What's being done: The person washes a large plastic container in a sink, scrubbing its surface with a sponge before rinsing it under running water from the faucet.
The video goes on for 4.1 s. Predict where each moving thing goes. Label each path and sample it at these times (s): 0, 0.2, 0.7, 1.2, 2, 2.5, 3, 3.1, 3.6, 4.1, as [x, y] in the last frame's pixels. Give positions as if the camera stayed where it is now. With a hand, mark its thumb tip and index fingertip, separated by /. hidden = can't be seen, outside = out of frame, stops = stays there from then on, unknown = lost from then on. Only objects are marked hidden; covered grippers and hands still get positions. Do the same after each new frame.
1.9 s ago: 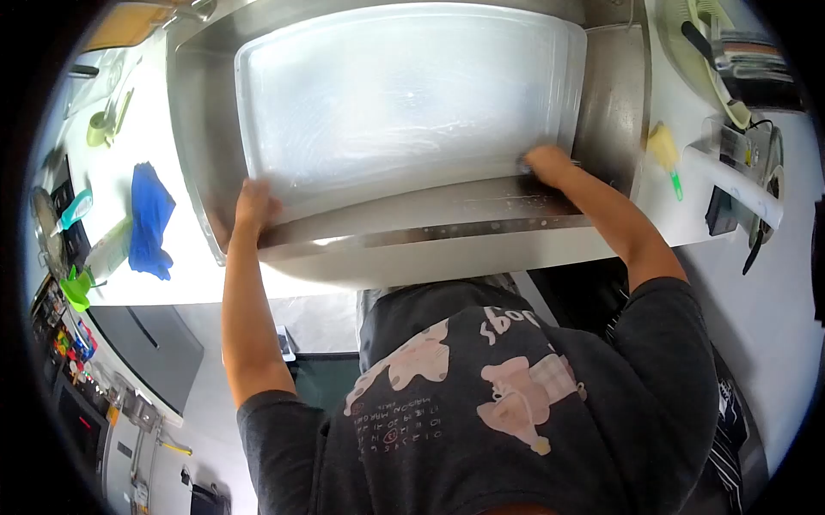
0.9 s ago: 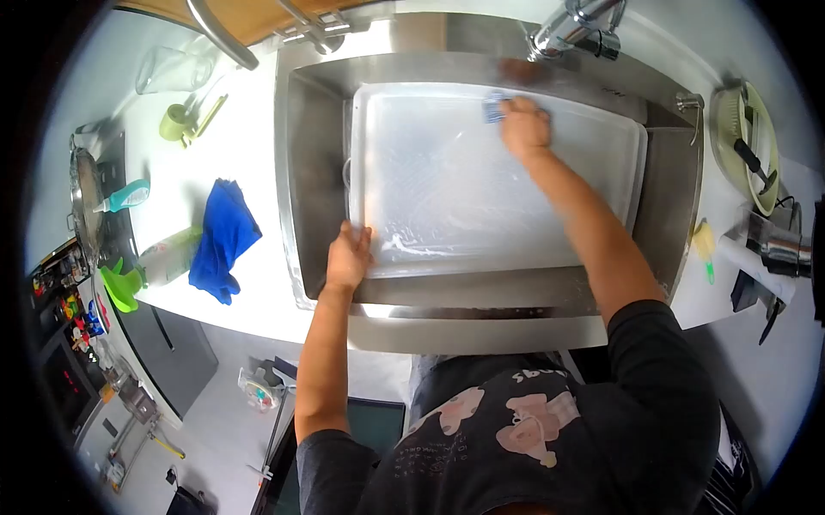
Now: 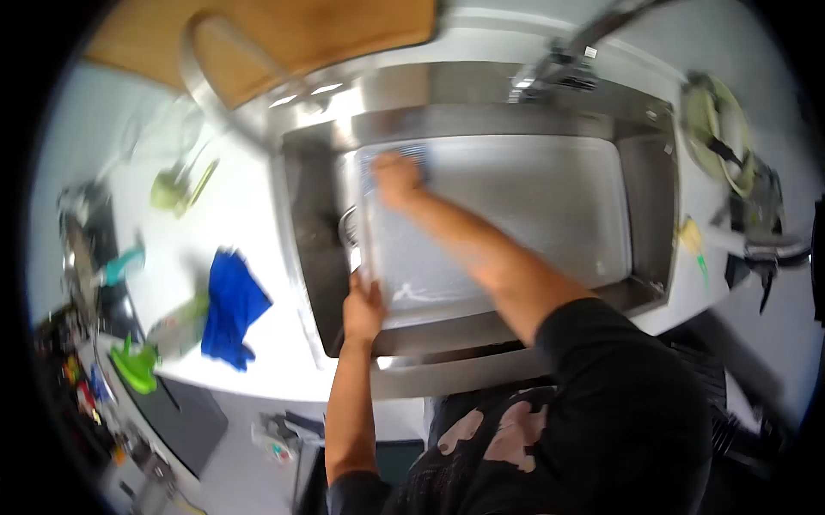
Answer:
large translucent plastic container lid: [496, 225] [499, 222] [491, 227] [493, 221] [502, 229] [506, 225] [511, 228] [516, 227] [527, 238] [521, 243]
blue-grey scrubbing sponge cloth: [402, 165] [398, 161] [584, 178] [396, 258] [503, 279] [571, 211] [383, 206] [357, 187] [358, 159] [358, 159]
left hand: [375, 285]/[357, 272] [367, 282]/[350, 273] [371, 282]/[353, 275] [370, 276]/[366, 278] [367, 274]/[358, 273] [372, 274]/[364, 275] [376, 279]/[370, 277] [377, 278]/[374, 280] [386, 306]/[381, 294] [380, 317]/[376, 304]
right hand: [393, 172]/[389, 167] [404, 175]/[395, 167] [587, 182]/[593, 172] [404, 283]/[391, 256] [526, 300]/[507, 291] [572, 224]/[580, 209] [381, 212]/[387, 208] [348, 193]/[360, 205] [628, 97]/[611, 58] [633, 84]/[611, 46]

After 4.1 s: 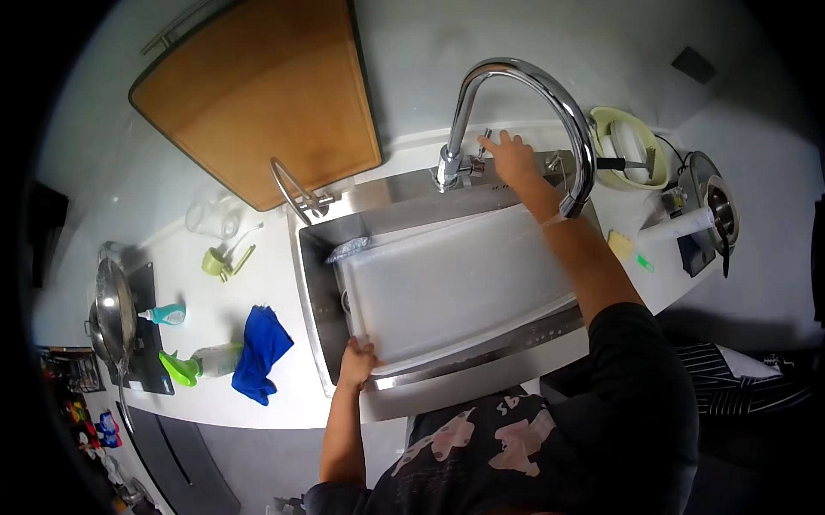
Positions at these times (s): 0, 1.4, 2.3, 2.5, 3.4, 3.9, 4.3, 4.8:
large translucent plastic container lid: [462, 283] [465, 303] [578, 280] [581, 288] [461, 308] [427, 303] [438, 274] [456, 270]
left hand: [369, 345]/[367, 339] [340, 391]/[336, 368] [439, 300]/[436, 296] [447, 292]/[445, 289] [322, 356]/[314, 350] [319, 373]/[307, 370] [324, 330]/[315, 328] [335, 314]/[327, 311]
right hand: [503, 152]/[481, 134] [580, 276]/[579, 277] [701, 337]/[701, 323] [704, 346]/[705, 335] [581, 286]/[582, 278] [534, 278]/[534, 272] [549, 272]/[550, 264] [572, 265]/[572, 266]

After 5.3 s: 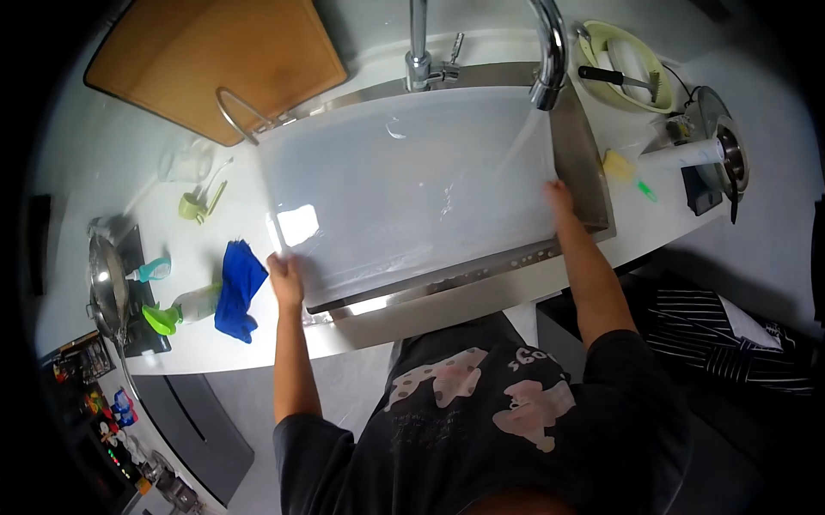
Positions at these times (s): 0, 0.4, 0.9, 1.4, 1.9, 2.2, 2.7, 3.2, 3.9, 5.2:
large translucent plastic container lid: [415, 193] [422, 185] [482, 165] [522, 152] [548, 174] [508, 218] [472, 236] [445, 214] [439, 222] [482, 182]
left hand: [290, 257]/[283, 255] [297, 247]/[293, 247] [361, 232]/[357, 229] [409, 218]/[404, 214] [399, 222]/[399, 222] [342, 249]/[347, 247] [286, 291]/[289, 266] [306, 315]/[295, 283] [317, 318]/[288, 285] [290, 195]/[316, 207]
right hand: [544, 185]/[546, 187] [562, 185]/[561, 188] [624, 168]/[626, 168] [686, 143]/[686, 139] [699, 170]/[697, 166] [668, 203]/[665, 200] [601, 206]/[599, 208] [549, 90]/[538, 79] [548, 186]/[547, 175] [645, 127]/[639, 147]

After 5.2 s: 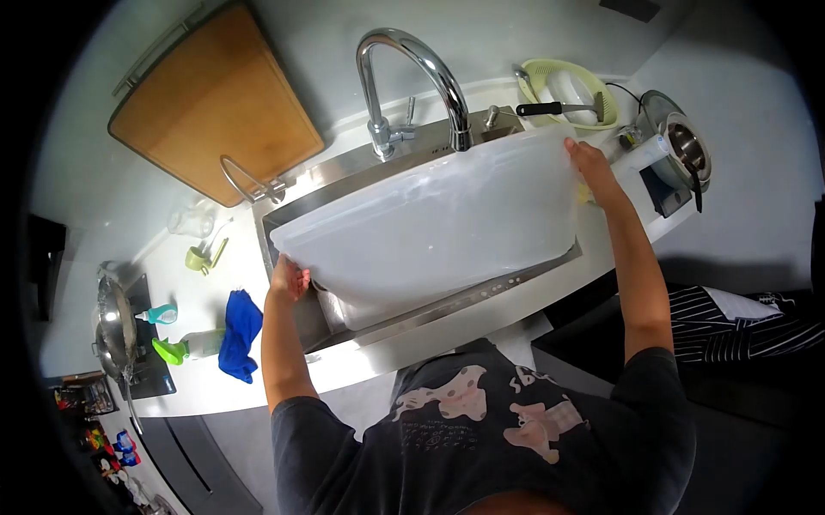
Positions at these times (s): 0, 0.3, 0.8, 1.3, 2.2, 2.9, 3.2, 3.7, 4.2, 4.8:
large translucent plastic container lid: [436, 221] [464, 213] [524, 201] [577, 189] [534, 195] [493, 211] [436, 219] [403, 231] [359, 249] [341, 239]
left hand: [283, 248]/[306, 259] [315, 243]/[326, 251] [373, 222]/[385, 223] [417, 203]/[428, 204] [373, 213]/[380, 213] [332, 222]/[338, 221] [274, 249]/[282, 248] [229, 277]/[236, 277] [162, 296]/[168, 298] [154, 311]/[154, 304]
right hand: [566, 143]/[568, 163] [605, 128]/[592, 138] [667, 118]/[651, 124] [729, 118]/[715, 116] [699, 128]/[683, 124] [658, 154]/[647, 148] [593, 137]/[574, 136] [545, 159]/[529, 161] [492, 168]/[478, 177] [477, 158]/[474, 158]

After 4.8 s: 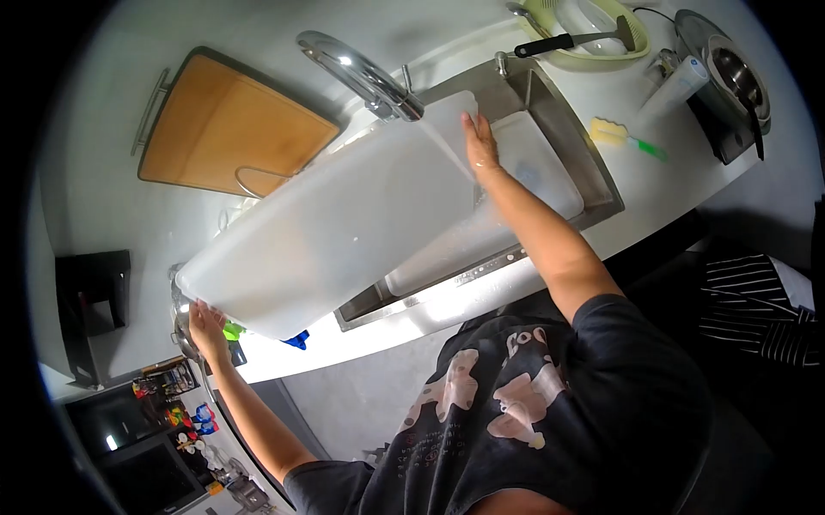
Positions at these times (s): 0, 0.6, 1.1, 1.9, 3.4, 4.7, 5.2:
large translucent plastic container lid: [338, 221] [413, 186] [432, 157] [494, 117] [433, 239] [387, 251] [412, 222]
left hand: [200, 301]/[202, 296] [266, 233]/[273, 230] [304, 213]/[314, 213] [411, 194]/[414, 189] [285, 255]/[295, 261] [283, 312]/[294, 309] [301, 288]/[303, 280]
right hand: [470, 114]/[478, 113] [562, 106]/[554, 117] [587, 55]/[584, 72] outside [559, 154]/[561, 161] [500, 165]/[508, 158] [540, 153]/[545, 149]

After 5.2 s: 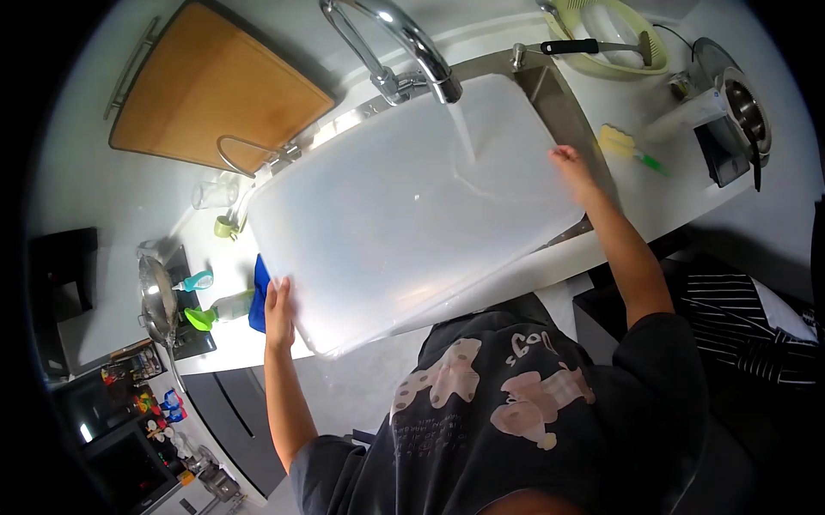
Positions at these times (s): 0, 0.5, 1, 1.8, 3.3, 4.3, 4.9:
large translucent plastic container lid: [412, 212] [454, 176] [470, 172] [463, 202] [421, 160] [393, 190] [415, 190]
left hand: [285, 280]/[286, 270] [346, 224]/[349, 224] [370, 217]/[373, 215] [358, 211]/[366, 209] [341, 220]/[339, 215] [277, 266]/[272, 258] [301, 268]/[289, 256]
right hand: [549, 153]/[552, 149] [594, 115]/[604, 111] [604, 116]/[607, 117] [634, 186]/[639, 179] [593, 110]/[593, 92] [532, 151]/[530, 156] [570, 151]/[559, 160]

